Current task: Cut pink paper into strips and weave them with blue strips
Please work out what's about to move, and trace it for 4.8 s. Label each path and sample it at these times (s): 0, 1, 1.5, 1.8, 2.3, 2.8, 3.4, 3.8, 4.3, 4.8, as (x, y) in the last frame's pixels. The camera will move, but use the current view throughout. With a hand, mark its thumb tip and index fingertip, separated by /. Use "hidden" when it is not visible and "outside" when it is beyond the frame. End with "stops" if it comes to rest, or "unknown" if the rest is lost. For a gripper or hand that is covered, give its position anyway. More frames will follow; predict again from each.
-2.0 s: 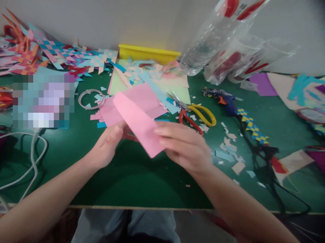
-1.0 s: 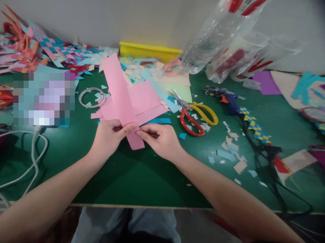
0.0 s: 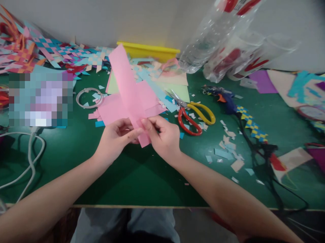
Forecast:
folded pink paper strip: (130, 97) (137, 89) (135, 93) (133, 96) (121, 101) (120, 115) (118, 114) (115, 117) (116, 119) (118, 121)
left hand: (145, 131)/(140, 128) (148, 138)/(140, 154) (148, 136)/(140, 147) (142, 128)/(139, 150) (135, 123)/(128, 142) (116, 110)/(113, 119) (114, 108)/(104, 120) (104, 103)/(103, 107) (99, 101)/(95, 104) (88, 95)/(84, 104)
right hand: (143, 121)/(143, 130) (147, 118)/(147, 126) (145, 120)/(146, 129) (143, 122)/(143, 131) (138, 127)/(141, 134) (134, 130)/(139, 139) (134, 129)/(138, 138) (134, 130)/(139, 140) (134, 132)/(139, 140) (135, 133)/(139, 141)

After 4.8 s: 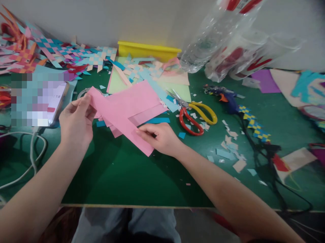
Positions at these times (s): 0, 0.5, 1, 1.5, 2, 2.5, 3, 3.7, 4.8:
folded pink paper strip: (119, 122) (119, 122) (118, 122) (119, 122) (125, 109) (119, 127) (125, 119) (125, 131) (109, 139)
left hand: (89, 95)/(86, 104) (92, 95)/(88, 103) (96, 95)/(94, 102) (88, 94)/(94, 101) (137, 123)/(126, 138) (80, 87)/(75, 115) (83, 113)/(101, 129) (131, 135)/(132, 132) (133, 138)/(138, 129)
right hand: (136, 133)/(141, 141) (136, 134)/(139, 140) (136, 133)/(137, 139) (136, 133)/(137, 139) (140, 125)/(140, 132) (133, 138)/(135, 144) (146, 124)/(142, 126) (184, 112)/(188, 104) (186, 111)/(198, 107)

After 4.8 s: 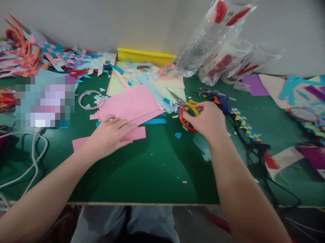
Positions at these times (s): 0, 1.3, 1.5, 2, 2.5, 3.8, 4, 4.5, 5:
folded pink paper strip: (109, 138) (105, 125) (105, 124) (106, 128) (106, 129) (124, 130) stops
scissors with red and yellow handles: (186, 107) (164, 127) (165, 127) (164, 127) (163, 128) (171, 129) (171, 130) (167, 128) (164, 128)
left hand: (132, 138)/(136, 129) (120, 119)/(126, 117) (119, 118)/(126, 116) (125, 122)/(129, 113) (138, 139)/(142, 121) (134, 124)/(144, 118) (133, 125)/(144, 120) stops
right hand: (182, 112)/(193, 109) (168, 138)/(166, 121) (168, 136)/(166, 121) (170, 135)/(164, 122) (167, 136)/(161, 123) (178, 137)/(169, 124) (178, 137)/(169, 124) (172, 135)/(165, 123) (171, 134)/(163, 123)

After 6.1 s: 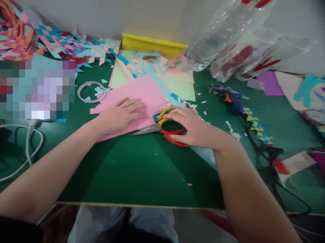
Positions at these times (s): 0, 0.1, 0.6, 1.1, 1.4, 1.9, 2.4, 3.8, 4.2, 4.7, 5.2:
folded pink paper strip: (124, 128) (124, 128) (127, 128) (129, 127) (129, 126) (129, 127) (128, 127) (129, 122) stops
scissors with red and yellow handles: (161, 128) (162, 129) (169, 131) (166, 130) (161, 130) (161, 129) (155, 133) (163, 131) (155, 133) (156, 133) (159, 130)
left hand: (133, 118)/(146, 117) (133, 118)/(147, 117) (141, 116)/(146, 112) (135, 118)/(148, 114) (135, 121)/(147, 121) (134, 119)/(148, 120) (136, 121)/(147, 120) (132, 118)/(144, 117) (132, 119)/(146, 117) (133, 120)/(147, 118) (135, 120)/(147, 120)
right hand: (168, 136)/(160, 122) (168, 137)/(160, 123) (176, 138)/(168, 126) (173, 138)/(167, 127) (167, 139)/(162, 127) (167, 139)/(161, 125) (160, 141)/(156, 129) (168, 141)/(163, 127) (161, 141)/(155, 126) (163, 141)/(154, 126) (165, 137)/(158, 123)

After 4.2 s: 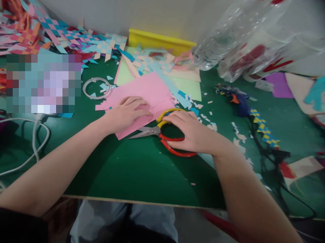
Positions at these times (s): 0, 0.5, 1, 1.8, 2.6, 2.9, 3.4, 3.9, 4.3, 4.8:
scissors with red and yellow handles: (160, 131) (160, 132) (164, 128) (165, 126) (162, 131) (163, 129) (165, 129) (165, 129) (163, 131) (162, 133)
left hand: (137, 116)/(150, 115) (137, 117)/(151, 116) (139, 118)/(151, 118) (142, 120)/(152, 120) stops
right hand: (165, 139)/(160, 124) (167, 139)/(159, 124) (170, 135)/(163, 121) (171, 131)/(165, 120) (167, 138)/(162, 126) (169, 137)/(164, 125) (171, 136)/(164, 125) (170, 137)/(165, 127) (168, 139)/(164, 127) (167, 141)/(162, 128)

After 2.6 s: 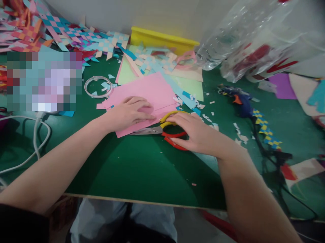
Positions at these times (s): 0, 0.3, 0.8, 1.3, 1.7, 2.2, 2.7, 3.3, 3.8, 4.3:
folded pink paper strip: (136, 119) (136, 119) (136, 119) (136, 119) (136, 119) (136, 119) (136, 119) (145, 125) (151, 139) (148, 139)
scissors with red and yellow handles: (163, 130) (165, 129) (167, 129) (167, 129) (165, 131) (163, 132) (179, 132) (244, 87) (232, 86) (225, 88)
left hand: (143, 120)/(153, 118) (144, 120)/(154, 119) (143, 119)/(154, 119) (143, 119)/(154, 119) (143, 119)/(154, 118) (143, 120)/(154, 119) (145, 116)/(152, 113) (142, 128)/(148, 119) (140, 126)/(153, 130) (155, 149)/(166, 141)
right hand: (169, 138)/(163, 126) (170, 137)/(165, 125) (172, 136)/(166, 125) (172, 137)/(167, 126) (170, 139)/(165, 127) (169, 141)/(164, 127) (186, 141)/(180, 128) (227, 93)/(232, 94) (215, 97)/(226, 92) (206, 101)/(223, 92)

